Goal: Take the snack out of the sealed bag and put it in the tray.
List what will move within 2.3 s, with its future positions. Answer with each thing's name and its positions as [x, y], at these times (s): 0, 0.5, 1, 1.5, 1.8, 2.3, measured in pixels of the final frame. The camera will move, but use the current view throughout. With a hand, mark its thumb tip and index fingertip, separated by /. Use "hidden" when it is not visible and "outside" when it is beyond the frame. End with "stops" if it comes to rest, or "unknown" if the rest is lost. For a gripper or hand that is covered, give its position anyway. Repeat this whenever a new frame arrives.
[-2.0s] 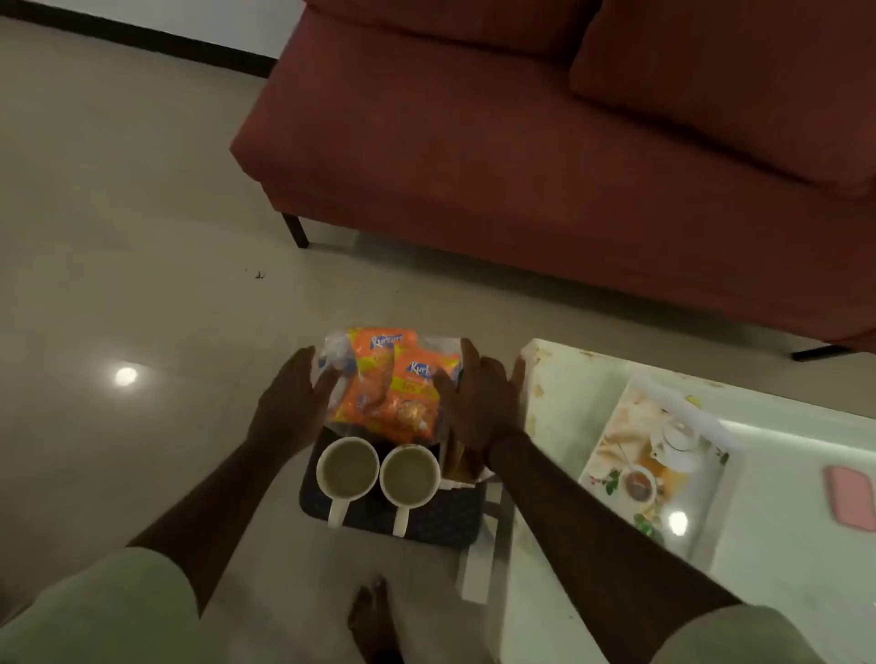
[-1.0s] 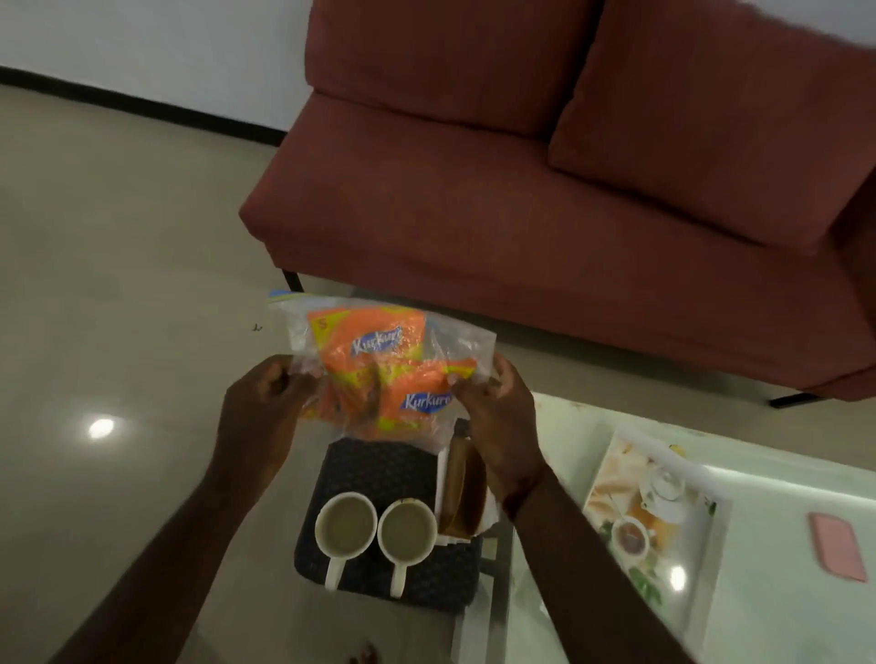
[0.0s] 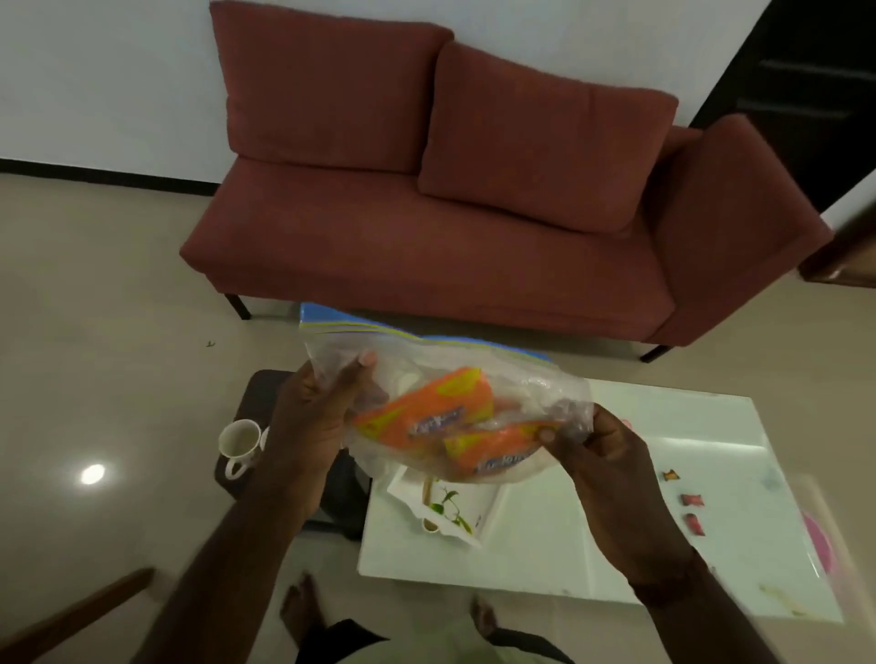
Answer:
clear zip bag with blue seal: [445, 400] [617, 462] [614, 467] [587, 504] [565, 496] [535, 469]
left hand: [368, 361]/[382, 357] [516, 391]/[525, 371] [589, 386]/[598, 391] [568, 431]/[560, 431] [568, 432]/[550, 435] [493, 439]/[496, 443]
right hand: [546, 426]/[538, 395] outside/[727, 427] [637, 456]/[651, 454] [586, 423]/[562, 431] [567, 443]/[546, 440] [585, 433]/[578, 424]

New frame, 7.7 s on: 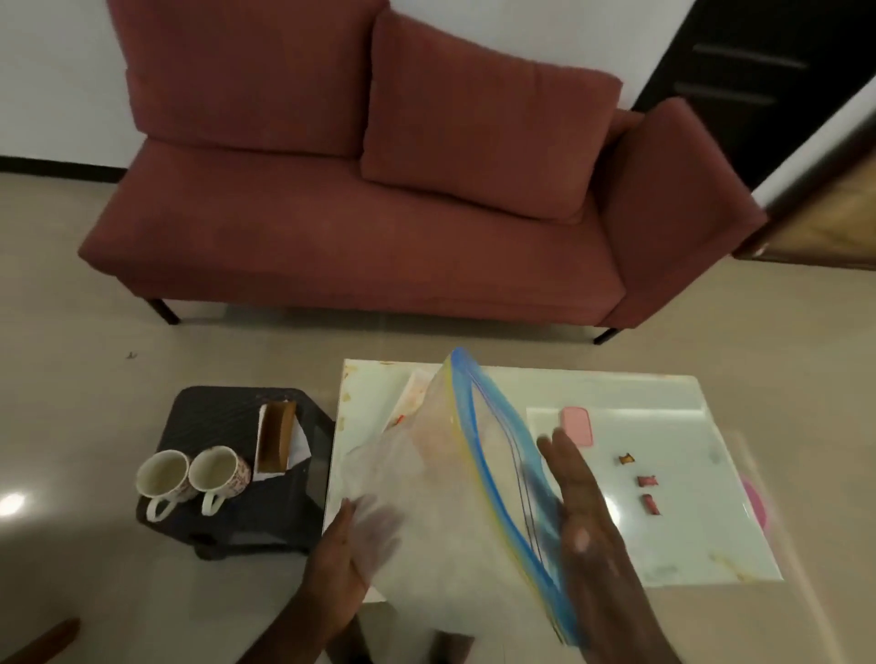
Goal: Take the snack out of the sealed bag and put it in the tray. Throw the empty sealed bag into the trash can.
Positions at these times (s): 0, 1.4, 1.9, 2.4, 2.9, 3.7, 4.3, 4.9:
clear zip bag with blue seal: [458, 507] outside outside outside outside [747, 506] [736, 509] [736, 509]
left hand: [345, 506]/[375, 501] outside outside outside outside [763, 517]/[755, 494] [809, 523]/[801, 486] outside
right hand: [512, 573]/[532, 445] outside outside outside outside [770, 517]/[761, 503] [830, 512]/[843, 490] outside

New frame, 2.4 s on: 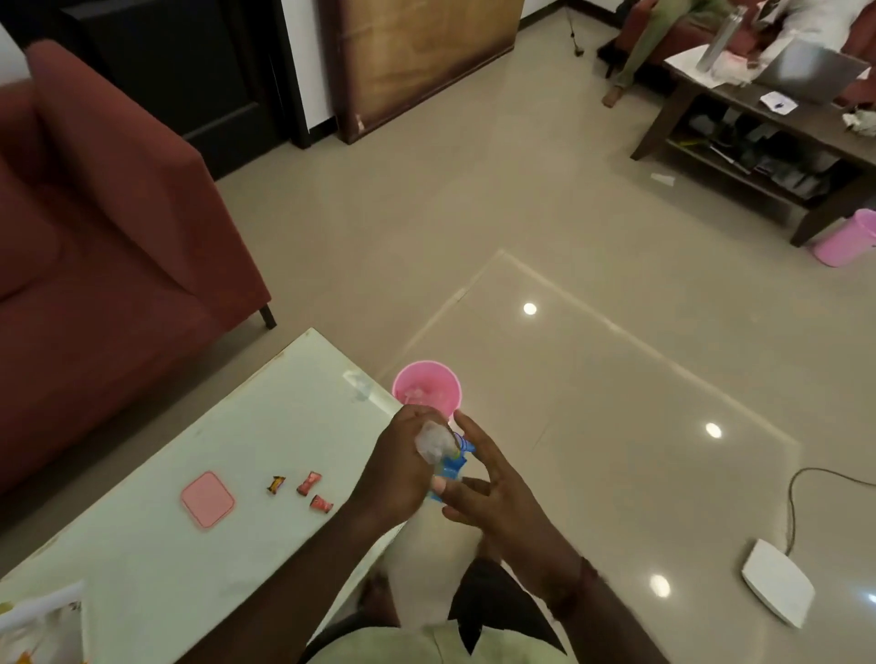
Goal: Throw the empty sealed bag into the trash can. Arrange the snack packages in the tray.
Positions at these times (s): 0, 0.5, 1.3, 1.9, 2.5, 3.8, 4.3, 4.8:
clear zip bag with blue seal: [441, 452] [490, 379] [434, 390] [430, 399] [430, 399] [430, 399] hidden hidden
left hand: [440, 458]/[455, 423] [490, 362]/[487, 334] [436, 399]/[426, 382] [441, 397]/[423, 368] [429, 402]/[390, 370] outside outside outside
right hand: [428, 479]/[450, 412] [490, 364]/[479, 356] [447, 388]/[439, 379] [446, 375]/[449, 345] [459, 371]/[465, 324] outside outside outside

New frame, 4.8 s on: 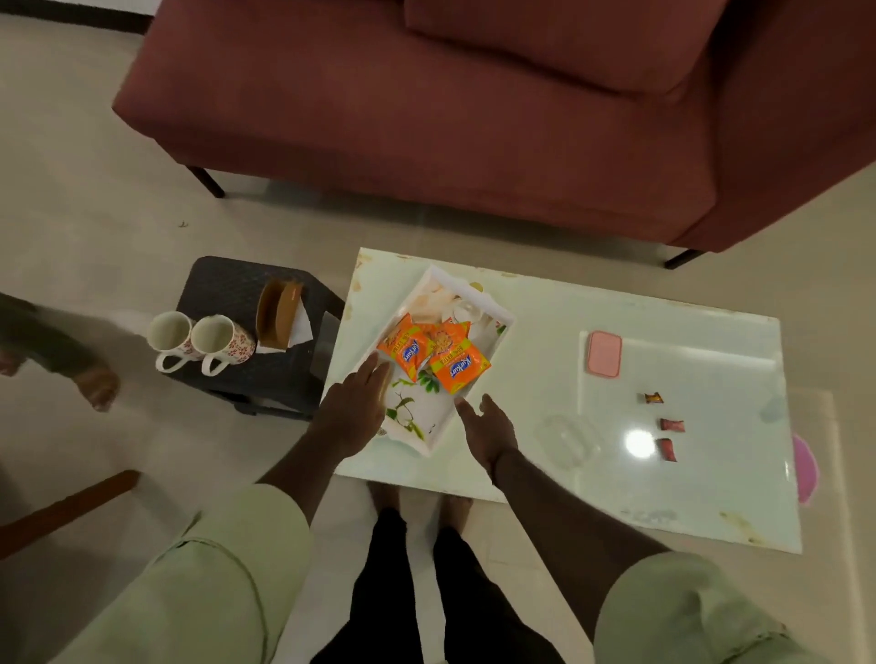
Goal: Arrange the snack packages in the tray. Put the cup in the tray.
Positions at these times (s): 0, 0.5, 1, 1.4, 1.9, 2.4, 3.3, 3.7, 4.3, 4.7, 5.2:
orange Kurkure snack packet: [407, 348] [414, 349] [426, 299] [442, 280] stops
orange Kurkure snack packet: [457, 364] [457, 364] [457, 364] [457, 364] [457, 364] [501, 317] [480, 310] stops
orange Kurkure snack packet: [435, 337] [435, 337] [435, 337] [435, 337] [445, 330] [446, 337] [433, 364] [434, 354] [450, 314] stops
left hand: [385, 407]/[383, 364] [383, 353]/[411, 316] [428, 326]/[414, 290] [440, 300]/[419, 274] [451, 332]/[444, 321] [465, 342]/[464, 321] [422, 384]/[422, 334] [428, 375]/[417, 344] [453, 355]/[427, 329] [406, 405]/[390, 370] [349, 413]/[327, 381]
right hand: [458, 396]/[485, 394] [413, 345]/[420, 357] [440, 290]/[436, 286] [454, 267]/[458, 259] [455, 387]/[448, 389] [509, 329]/[503, 326] [484, 327]/[508, 309] [447, 348]/[448, 342] [439, 323]/[454, 298] [420, 365]/[428, 335] [386, 399]/[408, 364]

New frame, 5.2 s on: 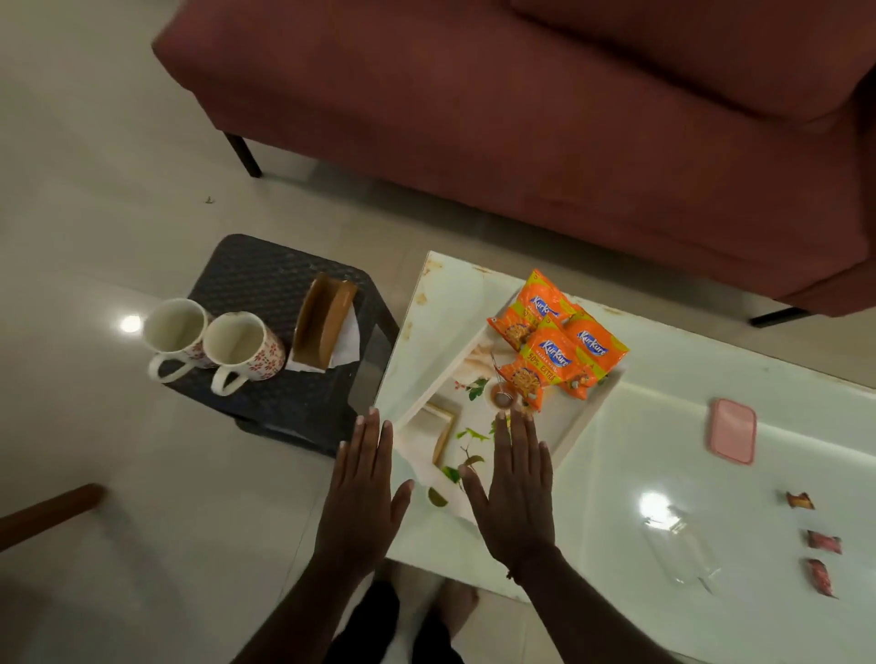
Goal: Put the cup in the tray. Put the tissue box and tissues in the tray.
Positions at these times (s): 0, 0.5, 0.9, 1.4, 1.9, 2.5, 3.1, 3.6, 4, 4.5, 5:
white mug with red floral pattern: [178, 333] [178, 333] [178, 333] [178, 333] [178, 329] [252, 368] [473, 388] [490, 383] stops
white mug with red floral pattern: [244, 345] [244, 345] [244, 345] [244, 345] [260, 345] [344, 395] [533, 444] [541, 429] stops
left hand: [412, 479]/[384, 426] [341, 488]/[317, 417] [148, 383]/[164, 369] [152, 365]/[164, 367] [156, 360]/[175, 374] [213, 405]/[230, 428] [438, 412]/[444, 433] [461, 403]/[471, 420] [461, 403]/[471, 415] [395, 364]/[396, 353] [261, 291]/[292, 257]
right hand: [469, 466]/[502, 417] [394, 474]/[452, 430] [299, 383]/[292, 380] [249, 369]/[212, 379] [225, 379]/[203, 387] [308, 440]/[278, 452] [508, 477]/[483, 479] [520, 458]/[502, 460] [518, 454]/[500, 450] [471, 413]/[508, 414] [278, 336]/[357, 329]

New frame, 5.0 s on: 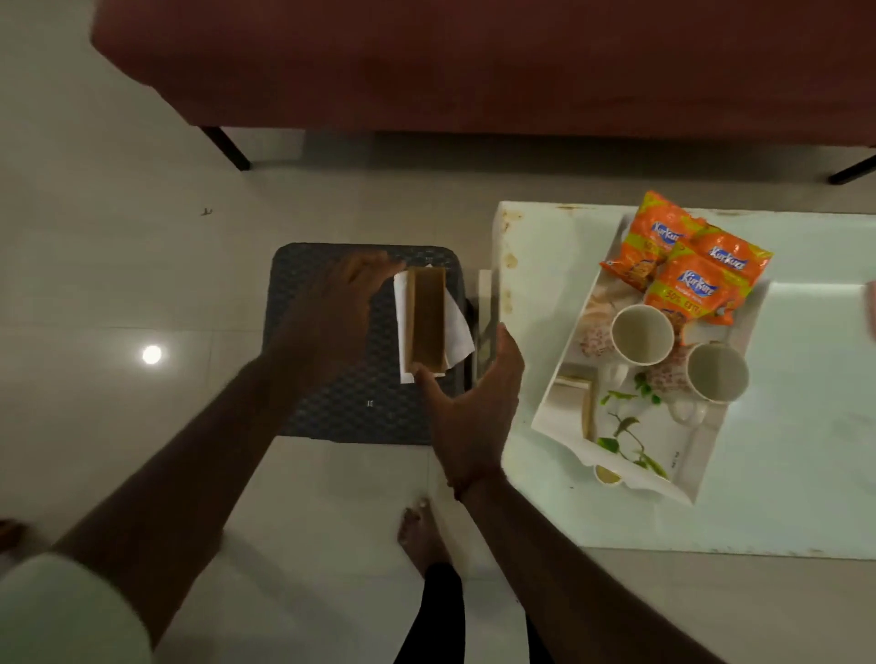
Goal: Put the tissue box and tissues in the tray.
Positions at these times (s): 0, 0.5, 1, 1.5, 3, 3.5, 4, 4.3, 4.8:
brown wooden tissue holder: [426, 319] [432, 320] [452, 320] [610, 424] [618, 431] stops
white folded tissues: [456, 333] [456, 333] [456, 333] [456, 333] [432, 322] [428, 318] [532, 407] [635, 430] [642, 422]
left hand: [366, 309]/[390, 259] [423, 291]/[455, 279] [443, 289]/[456, 270] [571, 420]/[586, 375] [428, 321]/[389, 305] [434, 319]/[402, 301] [502, 395]/[503, 368] [588, 427]/[607, 414] [607, 419]/[619, 397]
right hand: [416, 359]/[497, 324] [410, 344]/[443, 335] [442, 357]/[474, 341] [646, 471]/[675, 431] [455, 365]/[466, 371] [435, 350]/[448, 355] [570, 454]/[582, 439] [704, 468]/[699, 457] [706, 455]/[702, 428]

